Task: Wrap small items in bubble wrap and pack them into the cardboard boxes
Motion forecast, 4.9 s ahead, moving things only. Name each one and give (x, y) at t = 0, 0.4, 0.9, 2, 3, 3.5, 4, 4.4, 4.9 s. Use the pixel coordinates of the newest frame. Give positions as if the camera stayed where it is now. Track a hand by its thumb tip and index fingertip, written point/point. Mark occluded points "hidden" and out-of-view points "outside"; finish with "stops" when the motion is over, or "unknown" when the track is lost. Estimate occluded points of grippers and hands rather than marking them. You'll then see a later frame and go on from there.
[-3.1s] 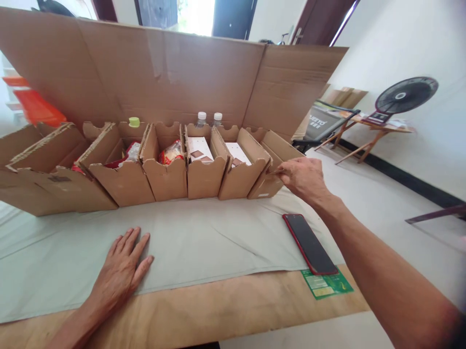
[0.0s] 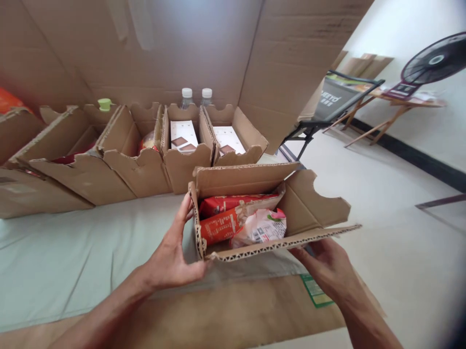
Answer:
cardboard box with red snack packets: (262, 215) (251, 194) (247, 191) (98, 227) stops
bubble wrap sheet: hidden hidden hidden outside outside (33, 282) (48, 281) (50, 281) (31, 290)
right hand: (283, 238)/(287, 237) (274, 221)/(277, 209) (264, 219)/(266, 207) unknown

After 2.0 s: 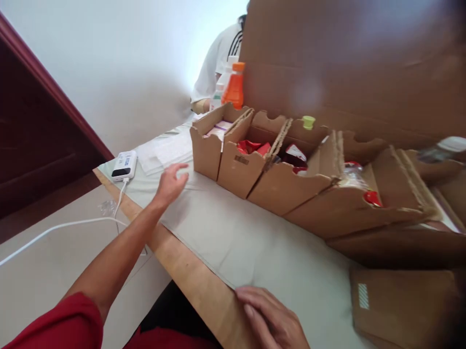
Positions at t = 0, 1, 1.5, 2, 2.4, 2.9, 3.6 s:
bubble wrap sheet: (175, 194) (198, 223) (231, 254) (231, 257) stops
left hand: (186, 175)/(191, 167) (208, 256)/(215, 259) (206, 279)/(218, 264) (211, 266)/(218, 247) (213, 273)/(219, 247) (211, 273)/(219, 267) (214, 260)/(220, 249)

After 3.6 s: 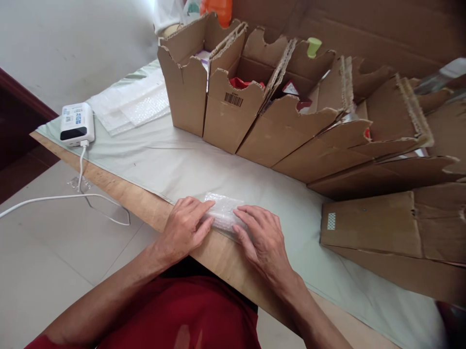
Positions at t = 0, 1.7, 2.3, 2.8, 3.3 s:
cardboard box with red snack packets: (395, 238) outside outside outside outside
bubble wrap sheet: (224, 212) hidden (417, 257) (409, 257) (409, 257)
left hand: (211, 215)/(215, 205) outside outside (410, 281)/(453, 235) (401, 288)/(394, 231)

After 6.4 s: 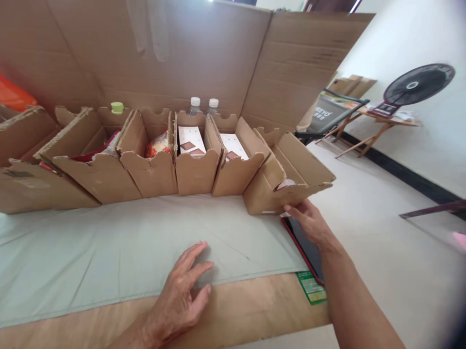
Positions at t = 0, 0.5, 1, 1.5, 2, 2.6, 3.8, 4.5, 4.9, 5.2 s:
cardboard box with red snack packets: (285, 174) (279, 157) (278, 157) (271, 151) stops
cardboard box with a white carton: (239, 155) (239, 155) (239, 155) (239, 155) (239, 155) (239, 155) (234, 154) (257, 244) (256, 249) (245, 246)
left hand: (199, 283)/(213, 267) (199, 284)/(215, 266) (200, 284)/(215, 268) (200, 287)/(214, 271) (200, 284)/(214, 273) (201, 283)/(215, 272) (200, 282)/(214, 272) (180, 288)/(190, 267) (215, 348)/(207, 287) outside
right hand: (284, 204)/(284, 193) (272, 184)/(272, 176) (271, 178)/(271, 180) (294, 195)/(295, 190) (292, 236)/(300, 222) (279, 174)/(280, 149) (249, 167)/(242, 159) unknown

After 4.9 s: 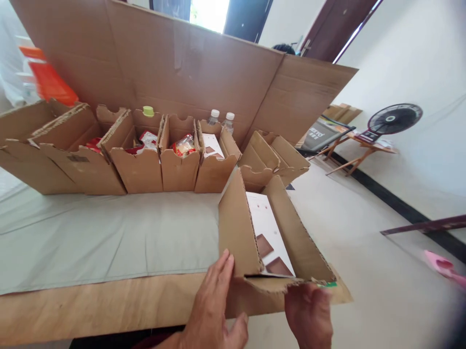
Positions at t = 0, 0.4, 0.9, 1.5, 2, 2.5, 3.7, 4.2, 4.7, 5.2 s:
cardboard box with a white carton: (269, 238) (258, 236) (243, 233) (213, 187) (218, 183) stops
bubble wrap sheet: hidden hidden hidden outside outside outside (56, 247) (98, 276) (138, 264) (144, 254)
left hand: (233, 315)/(232, 263) (235, 348)/(251, 336) (176, 255)/(177, 223) (161, 218)/(162, 200) (162, 227)/(155, 202) (58, 260)/(74, 240) outside/(14, 245) (82, 238)/(78, 221) (90, 252)/(92, 243) (57, 264)/(71, 257)

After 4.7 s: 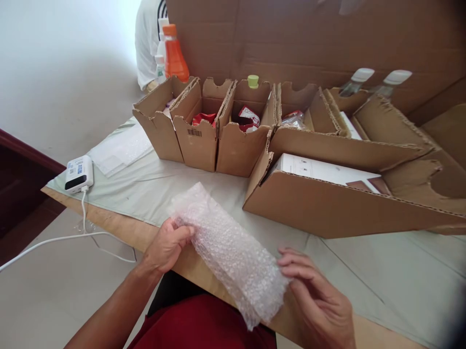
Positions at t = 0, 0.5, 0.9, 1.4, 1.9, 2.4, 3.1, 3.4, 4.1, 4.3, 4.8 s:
bubble wrap sheet: (229, 252) (228, 241) (200, 238) (210, 242) (210, 241) (214, 236) (218, 236) (216, 231) (220, 231) (219, 228) (219, 240)
left hand: (199, 227)/(197, 217) (177, 227)/(180, 222) (171, 256)/(180, 259) (200, 279)/(208, 288) (161, 283)/(172, 255) (184, 271)/(197, 266) (191, 252)/(196, 234) (189, 253)/(194, 236) (199, 236)/(203, 229) (200, 236)/(202, 229) (202, 238)/(208, 234)
right hand: (290, 272)/(280, 274) (283, 242)/(268, 252) (227, 189)/(197, 178) (227, 277)/(202, 262) (219, 281)/(205, 275) (219, 272)/(210, 271) (233, 265)/(241, 241) (216, 274)/(206, 260) (235, 255)/(229, 244) (225, 257)/(217, 248) (229, 256)/(224, 243)

